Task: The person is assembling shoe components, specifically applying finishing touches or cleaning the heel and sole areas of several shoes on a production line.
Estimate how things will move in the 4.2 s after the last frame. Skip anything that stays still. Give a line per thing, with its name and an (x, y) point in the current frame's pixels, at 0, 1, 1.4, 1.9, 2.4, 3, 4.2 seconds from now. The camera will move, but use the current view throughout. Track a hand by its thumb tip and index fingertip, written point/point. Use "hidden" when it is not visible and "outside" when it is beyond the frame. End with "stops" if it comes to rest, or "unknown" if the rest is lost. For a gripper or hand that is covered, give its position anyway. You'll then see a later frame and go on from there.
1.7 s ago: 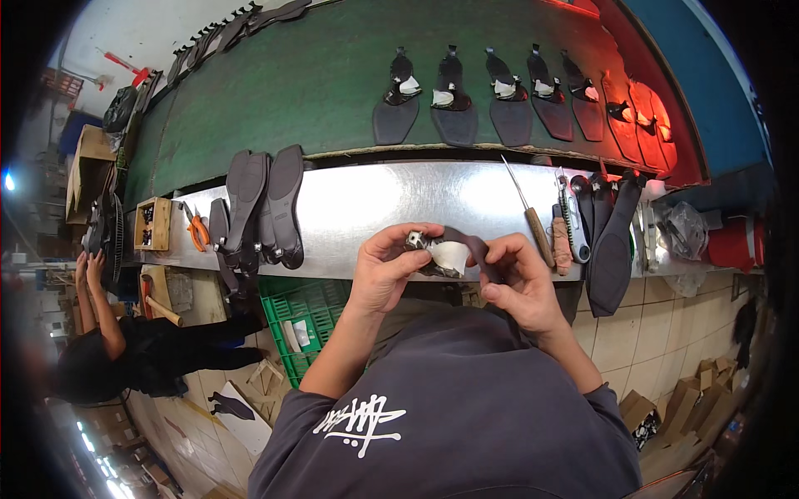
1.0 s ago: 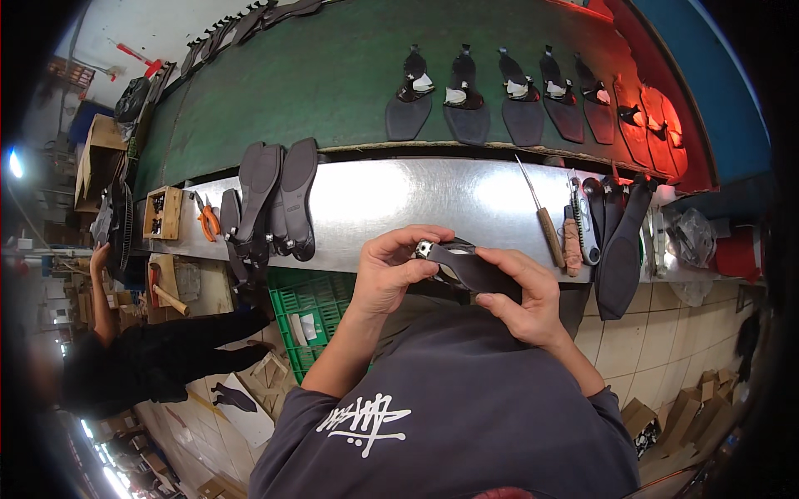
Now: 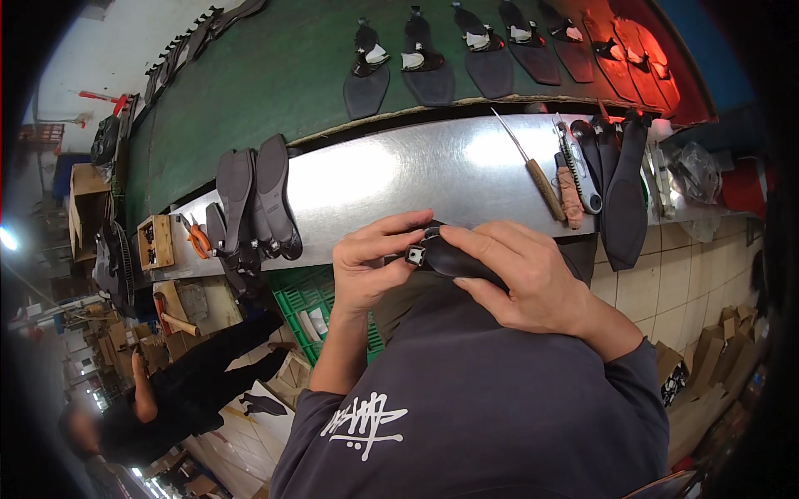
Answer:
black shoe sole: (464, 258) (471, 244) (469, 251) (461, 242) (459, 253) (466, 259) (441, 154)
glossy black heel: (422, 249) (431, 232) (430, 235) (427, 234) (428, 247) (422, 256) (408, 236)
wooden-handled awl: (532, 167) (532, 167) (532, 167) (532, 167) (532, 167) (532, 167) (448, 249)
left hand: (408, 264)/(421, 234) (424, 246)/(434, 207) (424, 247)/(436, 209) (412, 236)/(432, 200) (424, 239)/(445, 219) (443, 245)/(445, 242) (392, 204)/(407, 204)
right hand: (470, 280)/(455, 233) (470, 263)/(460, 247) (465, 273)/(461, 252) (460, 269)/(457, 255) (464, 253)/(480, 244) (462, 253)/(468, 239) (455, 260)/(447, 199)

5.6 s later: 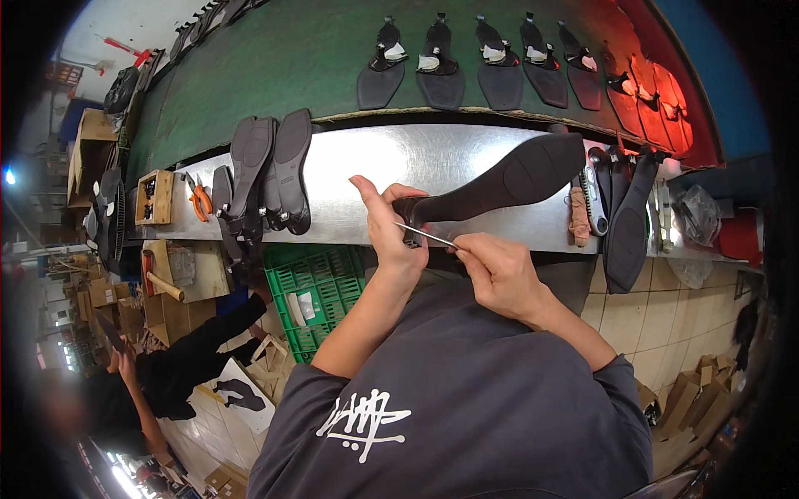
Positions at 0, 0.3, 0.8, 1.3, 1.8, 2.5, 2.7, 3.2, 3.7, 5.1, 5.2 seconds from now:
black shoe sole: (506, 182) (431, 117) (384, 125) (392, 130) (265, 147) stops
glossy black heel: (409, 221) (415, 228) (423, 228) (411, 217) (254, 208) stops
black shoe sole: (381, 80) (381, 80) (381, 80) (381, 80) (381, 80) (381, 80) (380, 74) (543, 169) (500, 226) (502, 245) (503, 246)
glossy black heel: (388, 57) (388, 57) (388, 57) (388, 57) (388, 57) (381, 63) (379, 68) (468, 194) (441, 219) (458, 235) (459, 236)
wooden-handled awl: (454, 246) (458, 232) (453, 240) (440, 259) (515, 175) (541, 158) (554, 162) (557, 170) (562, 179) stops
left hand: (352, 181)/(410, 199) (372, 168)/(418, 186) (361, 180)/(423, 197) (357, 164)/(412, 182) (227, 174)/(226, 169) (379, 63)/(367, 62) (377, 72)/(367, 64) (455, 208)/(460, 180) (428, 224)/(429, 189) (432, 253)/(455, 219) (433, 254)/(456, 220)
right hand: (463, 252)/(462, 244) (471, 243)/(474, 238) (460, 249)/(466, 249) (451, 266)/(452, 263) (521, 192)/(516, 179) (545, 189)/(546, 156) (542, 187)/(545, 154) (540, 210)/(511, 141) (498, 267)/(508, 211) (493, 267)/(489, 223) (492, 267)/(488, 224)

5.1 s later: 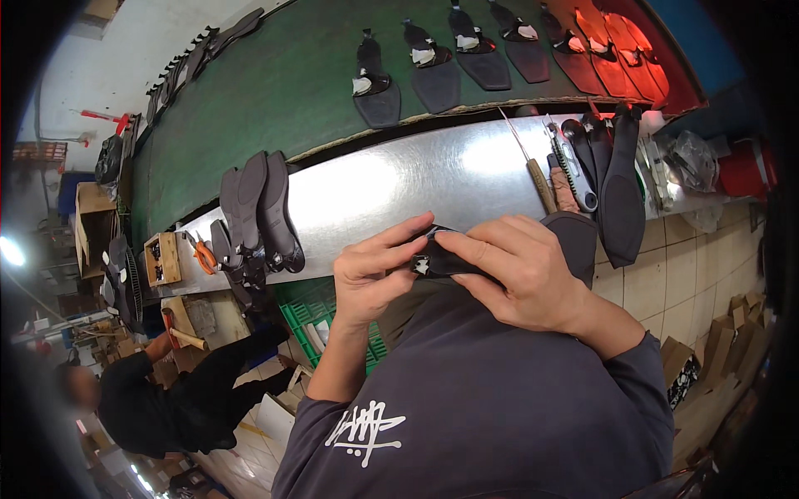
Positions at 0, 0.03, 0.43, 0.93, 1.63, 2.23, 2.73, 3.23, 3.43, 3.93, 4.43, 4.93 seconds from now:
black shoe sole: (468, 257) (469, 258) (474, 251) (471, 252) (460, 250) (460, 262) (467, 265) (409, 179) (408, 177) (440, 166) (448, 175) (465, 180)
glossy black heel: (427, 253) (428, 254) (426, 241) (420, 240) (413, 248) (427, 262) (422, 269) (370, 248) (375, 248) (407, 251) (397, 245) (386, 251)
wooden-handled awl: (533, 166) (533, 166) (533, 166) (533, 166) (533, 166) (533, 166) (533, 166) (520, 139) (508, 186) (452, 248) (447, 263) (452, 253)
left hand: (411, 273)/(421, 238) (411, 273)/(424, 239) (417, 253)/(427, 213) (418, 252)/(422, 211) (398, 231)/(413, 198) (423, 239)/(440, 236) (432, 253)/(440, 251) (359, 234)/(369, 217) (371, 226)/(380, 215) (401, 216)/(409, 220) (363, 214)/(400, 217) (325, 233)/(394, 228)
right hand: (469, 277)/(451, 237) (468, 277)/(451, 238) (465, 263)/(454, 237) (458, 278)/(453, 258) (458, 274)/(455, 255) (457, 260)/(469, 254) (457, 264)/(460, 254) (525, 158)/(524, 137) (501, 189)/(488, 173) (455, 252)/(440, 216) (450, 262)/(437, 233) (456, 255)/(441, 242)

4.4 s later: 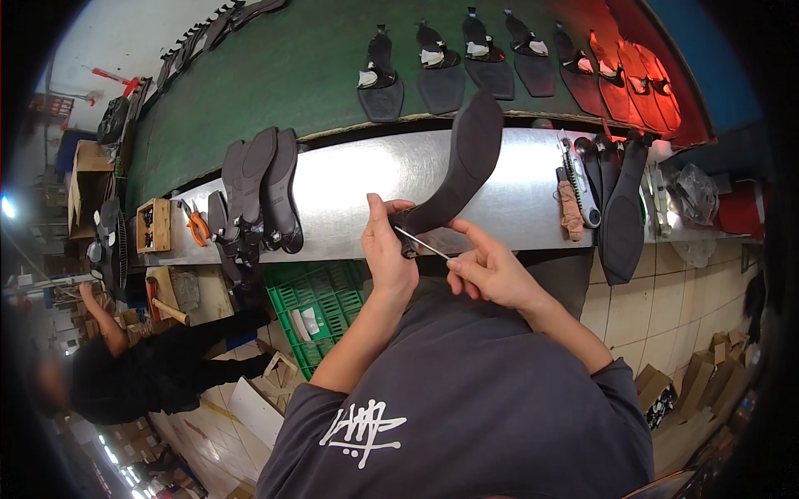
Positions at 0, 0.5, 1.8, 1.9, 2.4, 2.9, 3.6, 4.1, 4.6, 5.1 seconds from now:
black shoe sole: (462, 172) (483, 177) (404, 157) (404, 170) (377, 173) (338, 214) (268, 163) (253, 170) stops
glossy black heel: (404, 235) (396, 237) (424, 234) (419, 233) (444, 217) (450, 216) (317, 204) (278, 217) (244, 230) (244, 230)
black shoe sole: (381, 92) (381, 92) (381, 92) (381, 92) (381, 92) (381, 92) (381, 92) (381, 92) (366, 63) (489, 227)
glossy black heel: (376, 79) (376, 79) (376, 79) (376, 79) (376, 79) (376, 79) (376, 79) (376, 79) (360, 71) (459, 207)
wooden-handled awl: (449, 259) (457, 249) (424, 294) (429, 273) (463, 231) (461, 236) (501, 212) (523, 162) (535, 159) (537, 167)
left hand: (372, 200)/(408, 208) (334, 213)/(403, 218) (369, 176)/(422, 196) (364, 176)/(420, 191) (419, 200)/(425, 177) (449, 234)/(421, 189) (291, 184)/(313, 175) (283, 139)/(262, 125) (376, 71)/(368, 64) (462, 210)/(457, 189)
right hand: (454, 258)/(443, 228) (461, 251)/(447, 237) (437, 294)/(441, 293) (441, 281)/(446, 278) (466, 231)/(449, 204) (462, 235)/(445, 213) (501, 203)/(477, 190) (526, 171)/(518, 154) (535, 166)/(532, 133) (533, 188)/(513, 140)

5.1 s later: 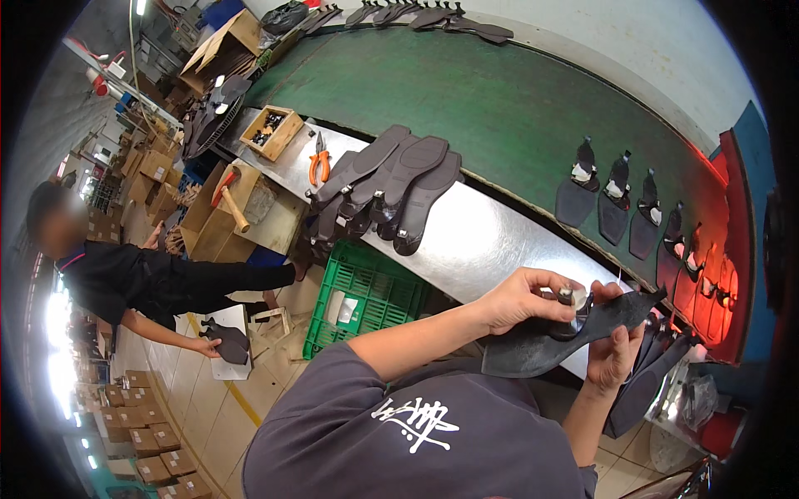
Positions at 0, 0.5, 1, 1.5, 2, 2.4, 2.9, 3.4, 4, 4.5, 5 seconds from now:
black shoe sole: (568, 337) (568, 335) (551, 351) (549, 352) (548, 351) (541, 353) (537, 352) (536, 347) (539, 347) (536, 352) (535, 344)
glossy black heel: (569, 312) (536, 309) (535, 317) (533, 321) (533, 322) (530, 328) (529, 326) (533, 330) (532, 326) (529, 325) (528, 321)
left hand: (567, 314)/(572, 298) (528, 303)/(546, 287) (523, 324)/(539, 303) (525, 328)/(539, 308) (524, 330)/(539, 311) (516, 341)/(540, 319) (503, 333)/(533, 314) (510, 331)/(542, 314) (515, 328)/(544, 308) unknown
right hand: (623, 330)/(626, 290) (561, 357)/(586, 331) (551, 367)/(572, 338) (548, 367)/(566, 338) (549, 366)/(566, 338) (543, 367)/(560, 336) (542, 367)/(563, 336) (542, 360)/(559, 328) (537, 356)/(540, 348) (526, 364)/(537, 349) (529, 359)/(540, 348)

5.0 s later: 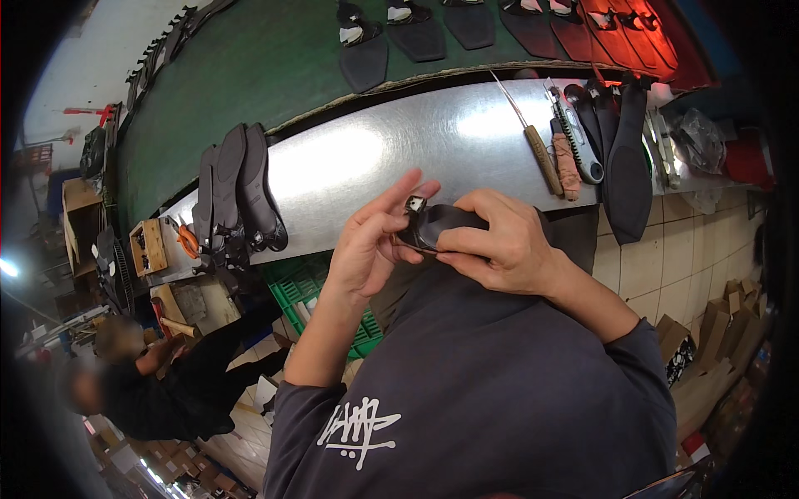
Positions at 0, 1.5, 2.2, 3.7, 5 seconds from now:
black shoe sole: (456, 227) (457, 243) (394, 148) (452, 169) (356, 111)
glossy black heel: (416, 220) (412, 246) (355, 225) (372, 223) (403, 226)
wooden-handled awl: (531, 132) (531, 132) (520, 145) (442, 231) (430, 245)
left hand: (403, 219)/(419, 179) (434, 226)/(433, 226) (342, 209)/(354, 193) (300, 217)/(382, 203) (327, 170)/(400, 185)
right hand: (453, 255)/(448, 239) (457, 237)/(457, 226) (511, 143)/(500, 121) (448, 231)/(439, 231) (437, 252)/(445, 252)

